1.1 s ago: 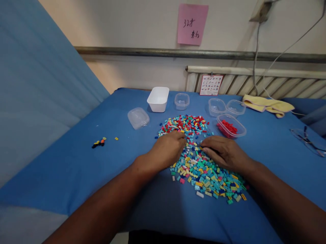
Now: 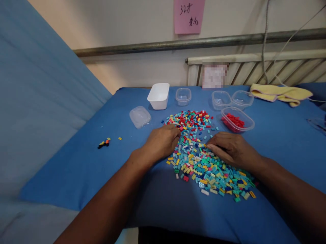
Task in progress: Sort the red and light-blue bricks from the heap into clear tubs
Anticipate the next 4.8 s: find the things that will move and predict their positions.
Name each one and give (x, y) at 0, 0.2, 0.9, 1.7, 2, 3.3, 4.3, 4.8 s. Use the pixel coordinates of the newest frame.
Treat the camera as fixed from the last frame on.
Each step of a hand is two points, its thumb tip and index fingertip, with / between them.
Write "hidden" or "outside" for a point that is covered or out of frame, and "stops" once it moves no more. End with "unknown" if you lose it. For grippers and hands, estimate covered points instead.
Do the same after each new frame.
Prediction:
left hand: (176, 137)/(179, 139) (178, 139)/(183, 139) (183, 139)/(184, 141) (211, 146)/(203, 142) (196, 137)/(196, 136) (193, 136)/(193, 134) (193, 135)/(186, 145) (166, 106)/(167, 123)
right hand: (209, 149)/(209, 150) (209, 149)/(208, 149) (207, 148)/(207, 150) (208, 148)/(205, 148) (222, 136)/(217, 135) (240, 119)/(234, 119) (237, 122)/(233, 120) (224, 136)/(218, 133)

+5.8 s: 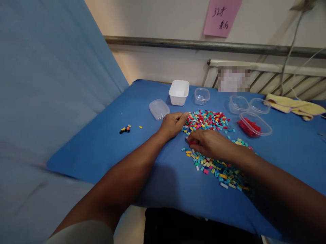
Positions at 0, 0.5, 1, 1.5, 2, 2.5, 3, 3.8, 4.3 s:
small red brick: hidden (195, 138) (209, 132) (209, 132) (209, 132) (210, 133) (211, 134) (223, 117) (276, 60)
left hand: (189, 114)/(179, 125) (193, 117)/(188, 126) (210, 133)/(209, 131) (211, 131)/(209, 130) (211, 132)/(209, 129) (215, 136)/(210, 132) (218, 137)/(211, 135) (210, 135)/(209, 136) (219, 143)/(222, 130)
right hand: (192, 146)/(190, 146) (197, 141)/(193, 137) (209, 133)/(207, 133) (211, 130)/(206, 133) (208, 136)/(208, 134) (210, 135)/(209, 134) (211, 136)/(210, 136) (222, 119)/(220, 115) (279, 58)/(262, 56)

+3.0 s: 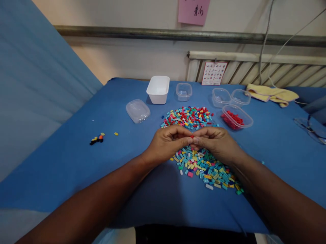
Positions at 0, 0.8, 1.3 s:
small red brick: (193, 138) (203, 117) (249, 50)
left hand: (198, 141)/(193, 138) (191, 139)/(190, 139) (200, 147)/(203, 132)
right hand: (192, 140)/(192, 139) (202, 120)/(200, 115) (252, 47)/(235, 45)

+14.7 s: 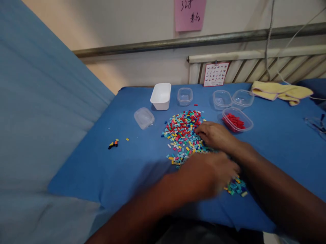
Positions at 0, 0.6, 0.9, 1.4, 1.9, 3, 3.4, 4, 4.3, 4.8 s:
left hand: (227, 180)/(229, 181) (176, 140)/(178, 136) (175, 139)/(179, 139) (178, 137)/(181, 135) (179, 137)/(182, 135) (180, 138)/(184, 137) (181, 140)/(185, 141) (179, 141)/(185, 138) (180, 142)/(182, 142) (184, 134)/(184, 134)
right hand: (199, 134)/(196, 136) (213, 135)/(207, 133) (211, 137)/(206, 136) (213, 135)/(207, 133) (208, 149)/(201, 143) (210, 143)/(206, 143) (210, 146)/(204, 141) (209, 145)/(203, 142) (210, 143)/(204, 139) (207, 143)/(203, 140)

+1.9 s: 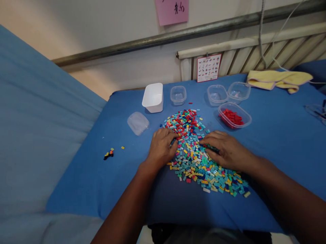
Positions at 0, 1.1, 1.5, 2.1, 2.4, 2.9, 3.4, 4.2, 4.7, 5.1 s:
small red brick: hidden hidden hidden hidden hidden (180, 136) (195, 146) (236, 111) hidden hidden
left hand: (176, 141)/(179, 138) (177, 142)/(181, 139) (178, 144)/(182, 144) (176, 145)/(182, 141) (177, 146)/(180, 145) (180, 139)/(180, 138) (195, 149)/(195, 146) (188, 144)/(190, 142) (172, 134)/(174, 133) (178, 135)/(180, 134)
right hand: (207, 150)/(199, 145) (209, 145)/(204, 144) (209, 147)/(202, 142) (207, 146)/(201, 144) (208, 145)/(201, 141) (205, 145)/(200, 142) (199, 152)/(195, 149) (237, 113)/(234, 112) (241, 113)/(237, 109) (209, 139)/(203, 136)

